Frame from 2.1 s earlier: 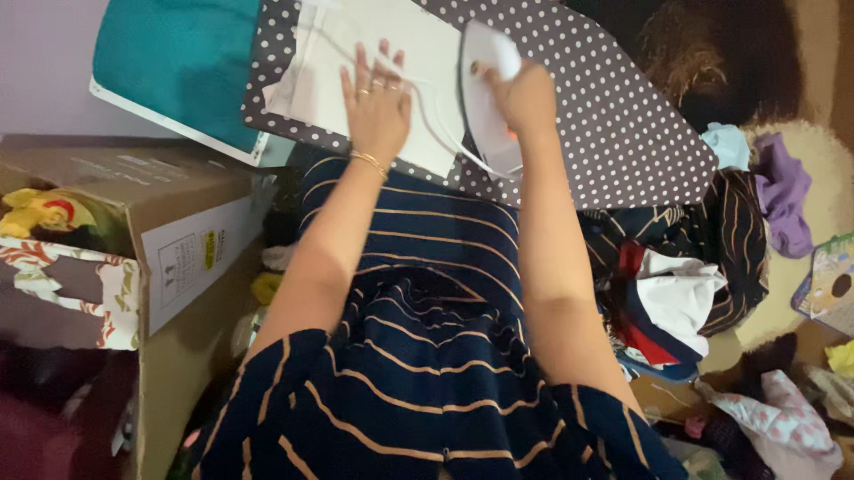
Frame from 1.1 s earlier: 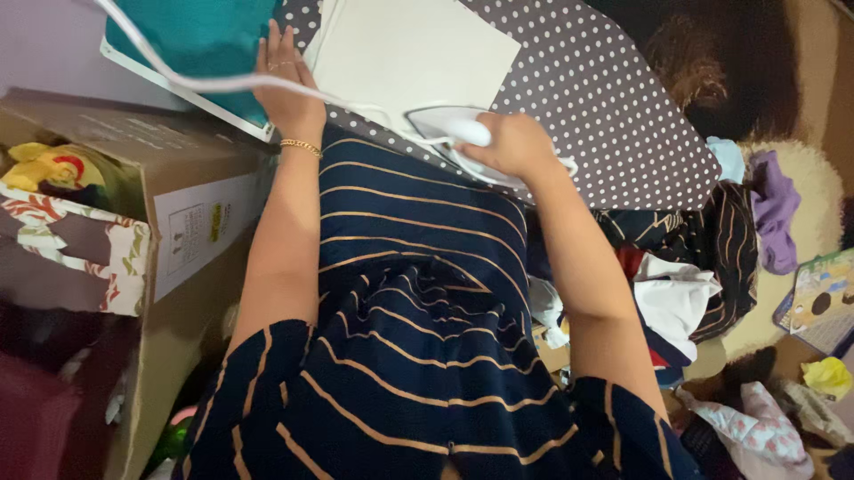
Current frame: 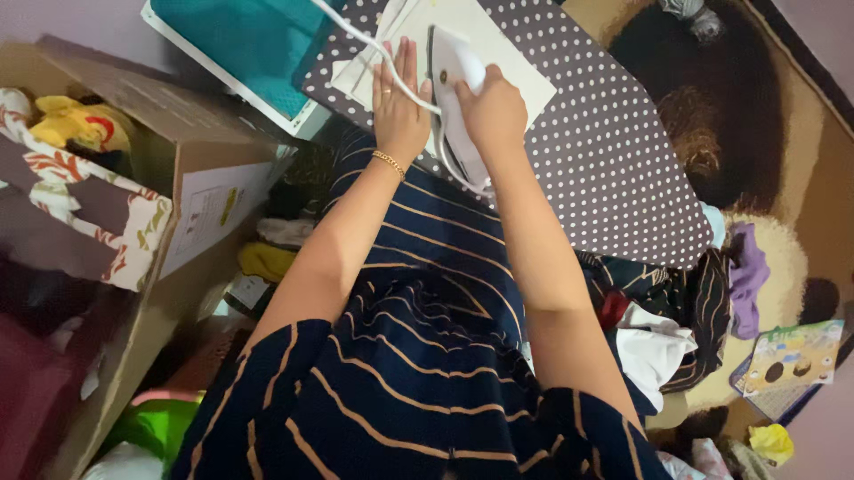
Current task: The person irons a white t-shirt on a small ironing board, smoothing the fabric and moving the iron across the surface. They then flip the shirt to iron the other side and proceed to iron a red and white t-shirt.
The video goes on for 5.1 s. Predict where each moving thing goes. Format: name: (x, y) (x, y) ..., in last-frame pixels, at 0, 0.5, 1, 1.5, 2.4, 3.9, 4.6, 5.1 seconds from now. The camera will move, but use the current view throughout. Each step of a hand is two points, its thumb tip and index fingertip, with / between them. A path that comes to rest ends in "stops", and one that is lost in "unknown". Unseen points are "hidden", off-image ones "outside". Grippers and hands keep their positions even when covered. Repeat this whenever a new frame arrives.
white corded iron: (462, 107) (461, 51) (498, 124) (508, 99) (540, 136) (581, 231) (585, 242) (543, 201)
folded white t-shirt with yellow bear print: (447, 73) (447, 73) (447, 73) (447, 73) (447, 73) (450, 87) (551, 98) (479, 112)
left hand: (426, 83)/(409, 41) (427, 90)/(417, 51) (434, 96)/(423, 52) (431, 93)/(421, 50) (434, 96)/(426, 54) (511, 151)/(520, 122) (473, 89)/(479, 66) (418, 146)/(408, 104)
right hand: (455, 82)/(483, 85) (457, 13)/(485, 22) (493, 96)/(516, 108) (509, 63)/(534, 75) (547, 108)/(564, 122) (599, 222)/(592, 229) (609, 232)/(600, 233) (551, 192)/(552, 197)

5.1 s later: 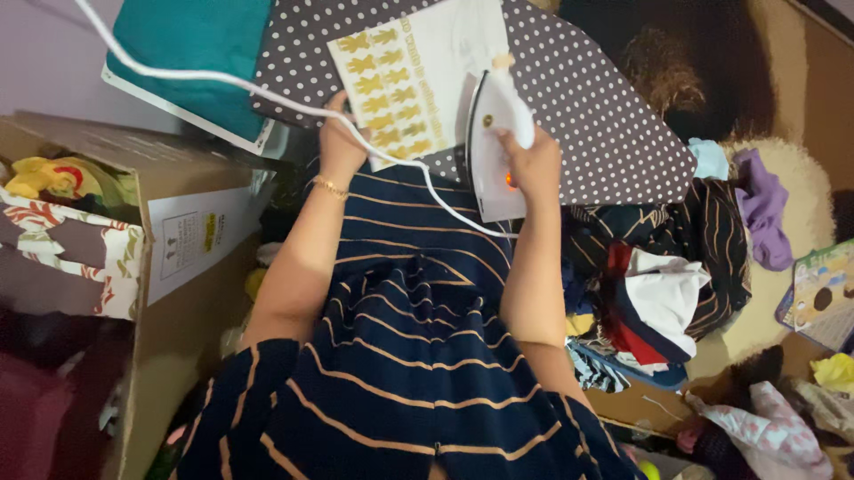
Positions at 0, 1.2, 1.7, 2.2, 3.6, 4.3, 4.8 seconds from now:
white corded iron: (499, 144) (471, 121) (474, 49) (490, 135) (500, 94) (491, 78) (485, 60)
folded white t-shirt with yellow bear print: (420, 80) (414, 82) (414, 82) (414, 82) (363, 76) (317, 80) (276, 55)
left hand: (373, 129)/(352, 92) (394, 90)/(371, 52) (390, 88)/(368, 52) (360, 110)/(330, 81) (279, 82)/(276, 89) (243, 101)/(245, 107) (192, 69)/(198, 66)
right hand: (503, 131)/(508, 138) (458, 106)/(485, 107) (467, 4)/(495, 4) (475, 124)/(495, 119) (535, 68)/(515, 89) (478, 94)/(472, 101) (354, 72)/(343, 67)

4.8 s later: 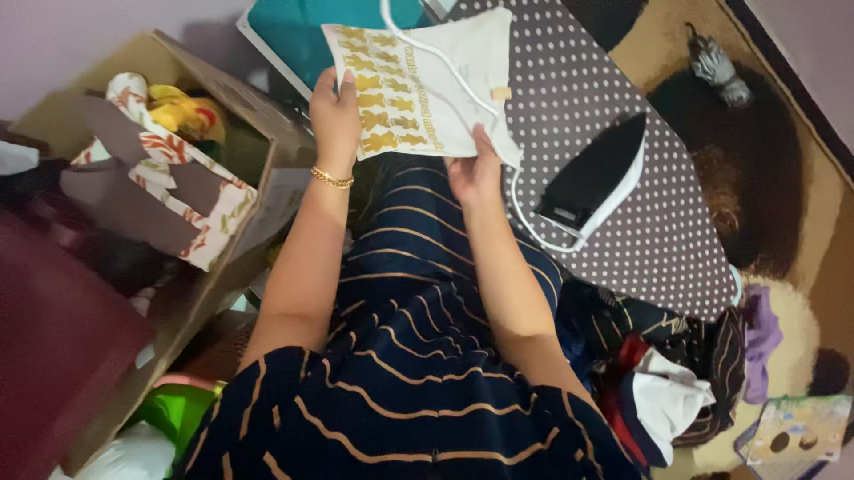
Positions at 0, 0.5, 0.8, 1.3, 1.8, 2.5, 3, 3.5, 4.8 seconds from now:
white corded iron: (598, 176) (598, 176) (598, 176) (598, 176) (598, 176) (598, 176) (598, 176) (598, 176) (619, 137)
folded white t-shirt with yellow bear print: (422, 88) outside outside outside outside stops
red, navy and white shirt: (659, 405) (659, 405) (659, 405) (659, 405) (659, 405) (659, 405) (716, 436) (744, 467) (517, 254)
left hand: (349, 76)/(351, 73) outside (292, 11)/(288, 9) (334, 49)/(292, 36) (354, 70)/(316, 51) (741, 318)/(775, 303) (723, 350)/(747, 338) (700, 332)/(722, 318) (464, 188)/(468, 175)
right hand: (479, 127)/(468, 116) outside outside outside (390, 59)/(384, 10) (683, 378)/(692, 374) (692, 412)/(708, 422) (755, 447)/(739, 447) (635, 169)/(635, 178)

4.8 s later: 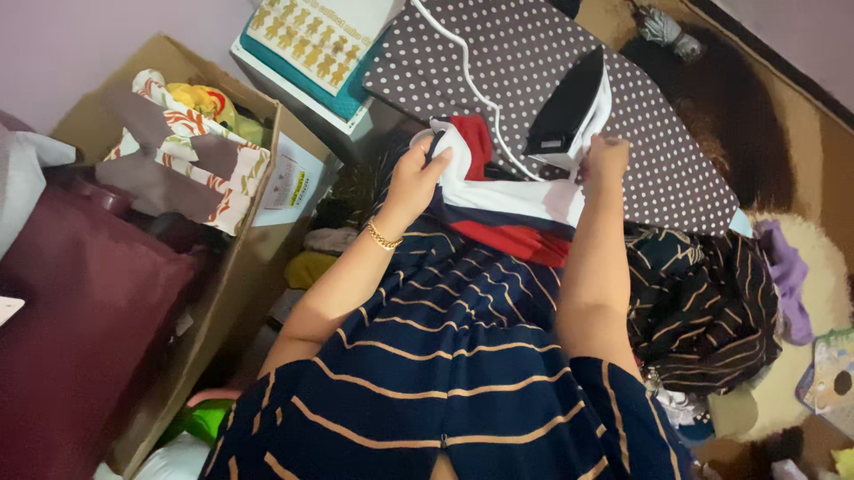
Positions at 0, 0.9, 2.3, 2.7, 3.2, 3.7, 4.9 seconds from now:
white corded iron: (574, 109) (510, 54) (453, 45) stops
red, navy and white shirt: (504, 200) (483, 195) (493, 199) (556, 184) (512, 200) (559, 149) (509, 172)
left hand: (448, 155)/(449, 146) (441, 143)/(441, 143) (418, 130)/(416, 135) (447, 184)/(437, 158) (489, 157)/(488, 132) (485, 155)/(478, 139) (538, 202)/(532, 161)
right hand: (596, 134)/(599, 143) (520, 70)/(510, 84) (508, 146)/(503, 137) (702, 84)/(713, 88) (538, 184)/(541, 127) (626, 69)/(599, 68) (540, 192)/(533, 180)

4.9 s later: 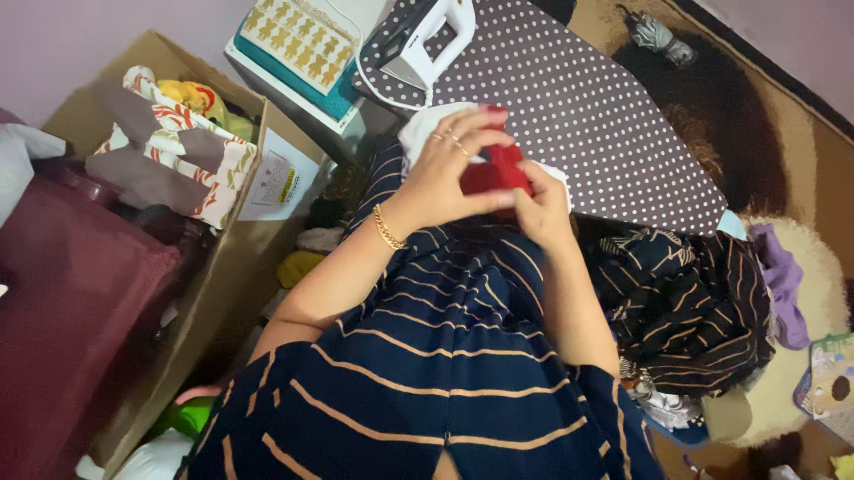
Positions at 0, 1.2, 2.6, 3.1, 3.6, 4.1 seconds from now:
red, navy and white shirt: (487, 167) (527, 199) (463, 226) (442, 195) (461, 174) (495, 152)
left hand: (501, 190)/(493, 150) (410, 132)/(404, 122) (438, 221)/(436, 213) (508, 172)/(503, 168) (453, 97)/(441, 98) (484, 79)/(473, 74)
right hand: (512, 184)/(505, 172) (694, 234)/(681, 226) (559, 194)/(549, 195) (540, 223)/(545, 213) (600, 250)/(592, 241) (656, 163)/(660, 163)

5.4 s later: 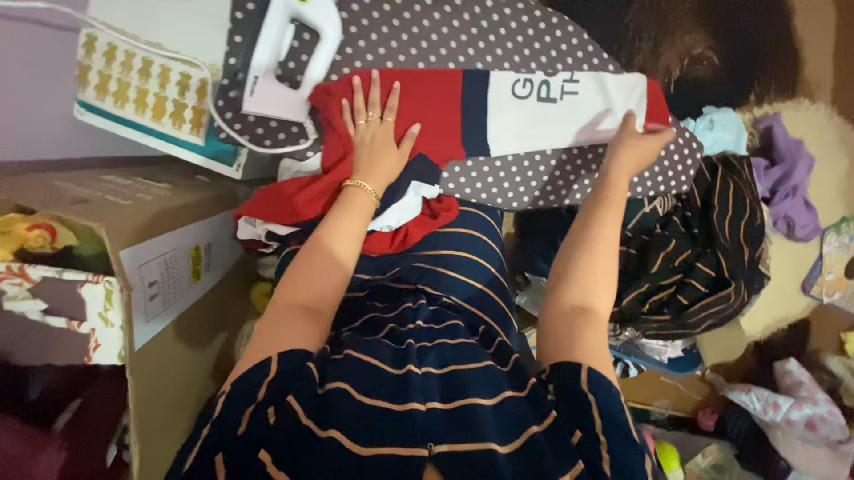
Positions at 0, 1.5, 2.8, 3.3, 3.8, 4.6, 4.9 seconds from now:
white corded iron: (291, 53) (279, 32) (406, 117) (474, 158) (411, 120) (497, 123) (492, 152)
red, navy and white shirt: (414, 147) (387, 152) stops
left hand: (416, 127)/(395, 80) (408, 124)/(396, 92) (361, 111)/(353, 88) (380, 121)/(356, 86) (376, 105)/(358, 75) (442, 123)/(425, 77) (441, 123)/(423, 76)
right hand: (630, 108)/(650, 118) (320, 15)/(340, 20) (381, 102)/(418, 86) (457, 140)/(484, 131) (386, 101)/(416, 89) (495, 88)/(517, 99) (497, 130)/(501, 135)

